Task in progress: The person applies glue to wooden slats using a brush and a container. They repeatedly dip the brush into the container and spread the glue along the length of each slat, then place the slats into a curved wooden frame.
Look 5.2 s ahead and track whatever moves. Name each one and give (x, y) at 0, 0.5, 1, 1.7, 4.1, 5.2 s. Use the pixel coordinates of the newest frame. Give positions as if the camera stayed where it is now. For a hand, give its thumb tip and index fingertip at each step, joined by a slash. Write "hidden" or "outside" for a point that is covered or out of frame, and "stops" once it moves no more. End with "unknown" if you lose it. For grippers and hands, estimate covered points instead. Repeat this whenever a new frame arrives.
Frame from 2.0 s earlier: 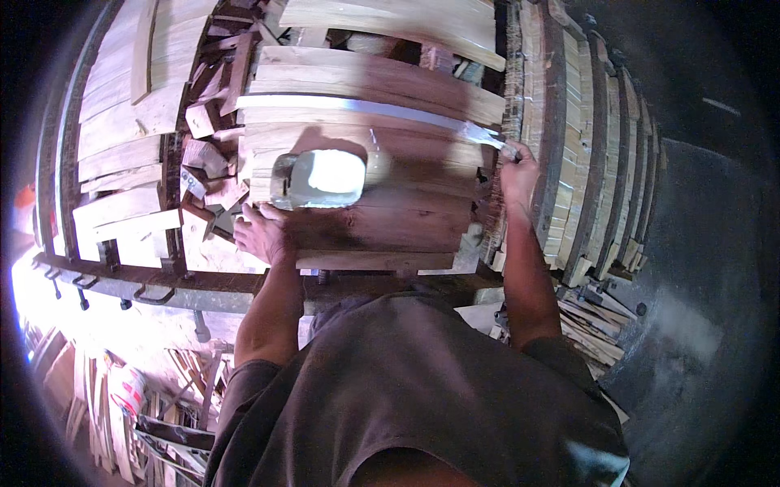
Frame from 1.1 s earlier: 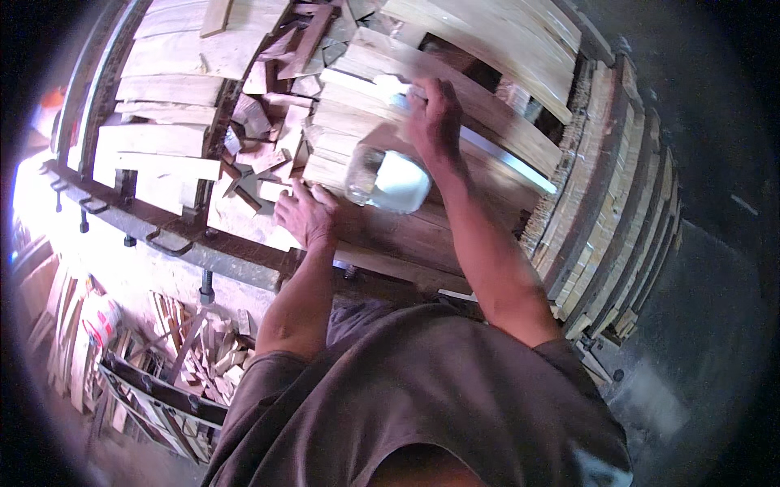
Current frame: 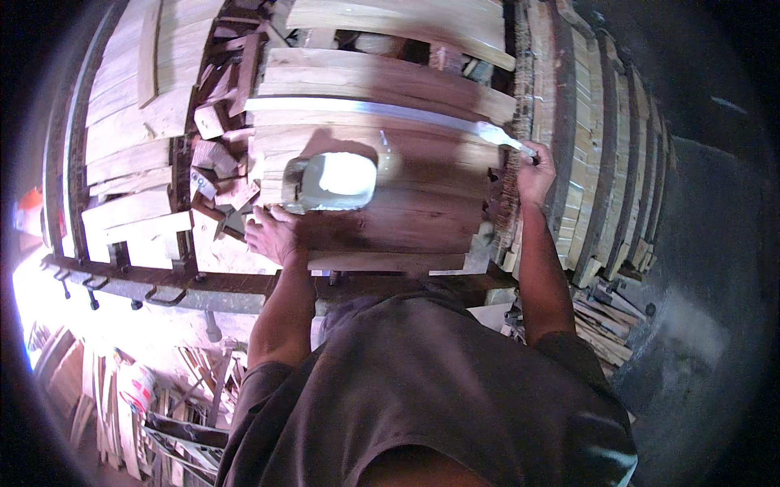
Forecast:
glue brush: (506, 140) (411, 117) (382, 113) (377, 180) (347, 183) (347, 183)
wooden slat: (392, 68) (392, 68) (392, 68) (392, 68) (394, 79) (374, 114)
left hand: (275, 208)/(255, 209) (275, 208)/(254, 209) (277, 208)/(256, 210) (266, 206)/(245, 206) (283, 60)/(276, 46) (246, 149)/(233, 136)
right hand: (524, 154)/(526, 144) (429, 125)/(433, 116) (402, 118)/(407, 108) (399, 196)/(406, 175) (514, 101)/(512, 102) (471, 146)/(477, 131)

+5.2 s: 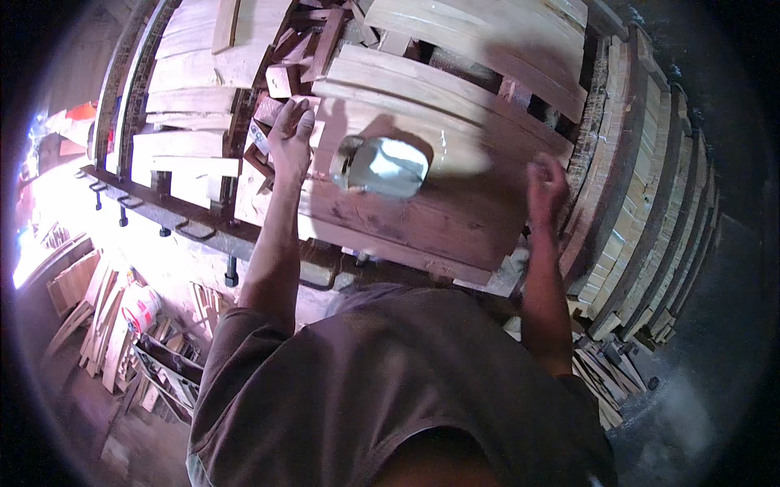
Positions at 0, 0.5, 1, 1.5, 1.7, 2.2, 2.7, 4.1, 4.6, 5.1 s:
glue brush: (396, 168) (407, 168) (399, 172) (394, 184) (392, 183) (424, 186) (398, 119) (497, 141) (550, 170) (570, 181)
left hand: (310, 114)/(300, 99) (321, 180)/(306, 165) (344, 174)/(325, 158) (346, 174)/(326, 158) (346, 175)/(326, 160) (346, 174)/(327, 160) (348, 175)/(327, 159) (352, 178)/(325, 159) (343, 186)/(321, 160) (349, 191)/(323, 164)
right hand: (528, 168)/(537, 155) (427, 173)/(423, 159) (416, 177)/(419, 168) (408, 180)/(401, 170) (416, 189)/(412, 177) (451, 178)/(447, 178) (458, 108)/(447, 120) (525, 147)/(526, 148) (571, 184)/(570, 181) (590, 199)/(594, 195)

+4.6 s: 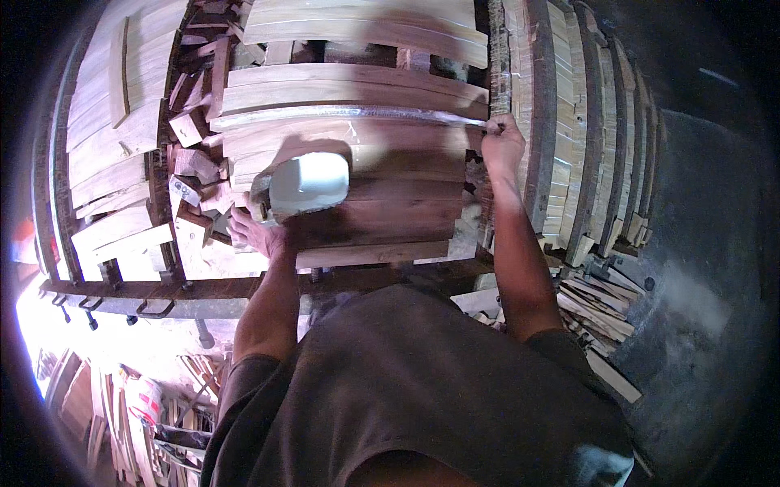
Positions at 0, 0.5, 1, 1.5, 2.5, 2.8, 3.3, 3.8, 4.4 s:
glue brush: (467, 122) (492, 125) (495, 125) (320, 103) (351, 111) (475, 131) (383, 116) (507, 131) (326, 103)
left hand: (273, 213)/(243, 196) (280, 215)/(246, 198) (279, 209)/(244, 196) (274, 204)/(248, 193) (271, 203)/(249, 194) (275, 205)/(244, 197) (291, 231)/(271, 215) (295, 236)/(285, 231) (276, 209)/(245, 195)
right hand: (494, 127)/(492, 124) (519, 135)/(522, 130) (513, 136)/(515, 130) (341, 105)/(337, 92) (380, 118)/(377, 104) (496, 144)/(496, 135) (405, 137)/(391, 120) (520, 146)/(521, 133) (356, 109)/(345, 96)

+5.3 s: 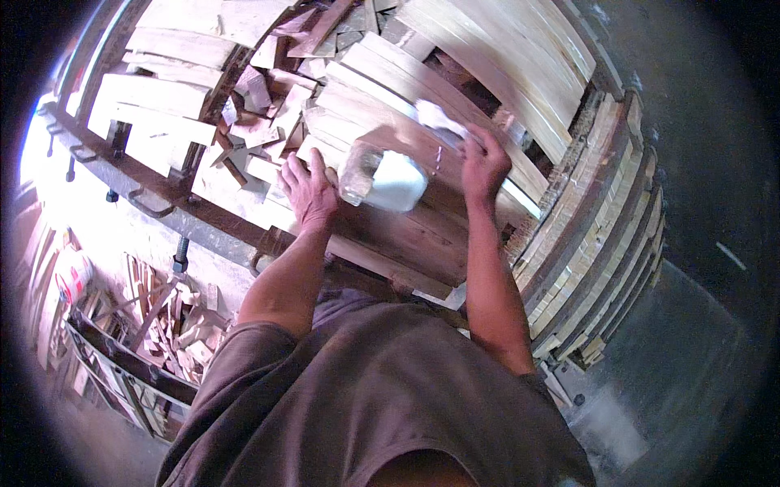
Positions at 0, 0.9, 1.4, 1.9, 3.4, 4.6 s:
glue brush: (447, 124) (413, 112) (420, 119) (465, 145) (489, 173) (418, 120)
left hand: (326, 172)/(311, 150) (329, 173)/(312, 150) (329, 173)/(313, 151) (328, 171)/(310, 151) (321, 180)/(297, 161) (320, 186)/(293, 159)
right hand: (469, 139)/(469, 128) (433, 109)/(424, 116) (440, 116)/(433, 124) (482, 164)/(485, 157) (502, 204)/(505, 200) (428, 144)/(425, 137)

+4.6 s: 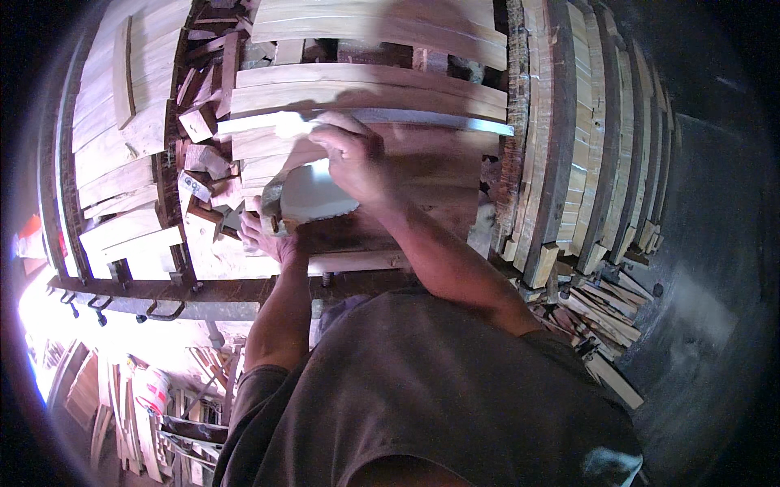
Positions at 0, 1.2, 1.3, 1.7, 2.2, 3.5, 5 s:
glue brush: (305, 125) (352, 203) stops
wooden slat: (368, 116) (368, 116) (368, 116) (370, 114) (386, 86) (387, 49) (387, 49)
wooden slat: (372, 74) (372, 74) (372, 74) (372, 74) hidden (380, 91) (368, 104)
left hand: (293, 215)/(257, 207) (236, 177)/(212, 166) (237, 141)/(219, 128) (228, 139)/(209, 129) (261, 84)/(244, 64) (255, 71)/(231, 54) (295, 204)/(278, 185)
right hand: (332, 138)/(322, 135) (451, 171)/(459, 152) (516, 162)/(519, 153) (500, 146)/(506, 136) (541, 116)/(540, 112) (507, 95)/(514, 90) (446, 240)/(451, 222)

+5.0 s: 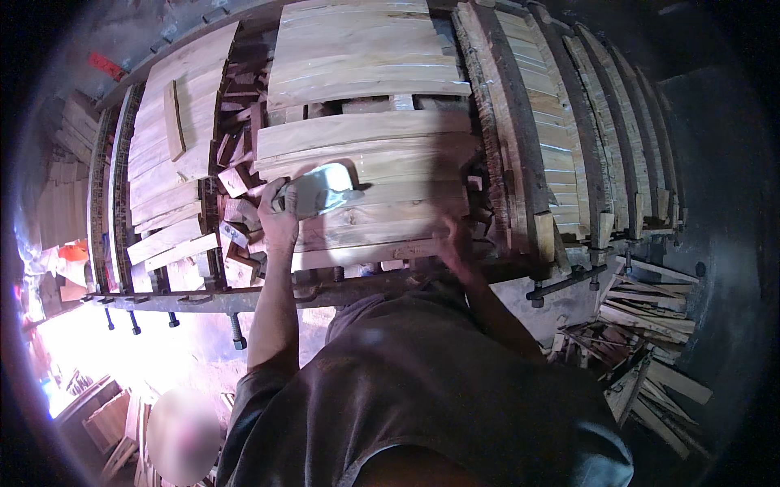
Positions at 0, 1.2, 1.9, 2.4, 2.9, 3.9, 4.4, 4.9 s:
glue brush: (350, 187) (332, 225) (331, 207) (350, 216) (305, 142) (330, 144) (383, 138) (420, 135)
plastic glue container: (317, 191) (305, 224) stops
left hand: (295, 190)/(285, 181) (277, 282)/(257, 292) (279, 282)/(263, 284) (279, 286)/(266, 284) (281, 288)/(268, 287) (278, 289)/(268, 289) (274, 288)/(263, 286) (272, 287)/(267, 287)
right hand: (440, 232)/(442, 215) (361, 225)/(342, 218) (338, 190)/(341, 188) (363, 190)/(360, 195) (325, 131)/(325, 131) (345, 130)/(344, 129) (396, 128)/(399, 127) (433, 128)/(433, 126)

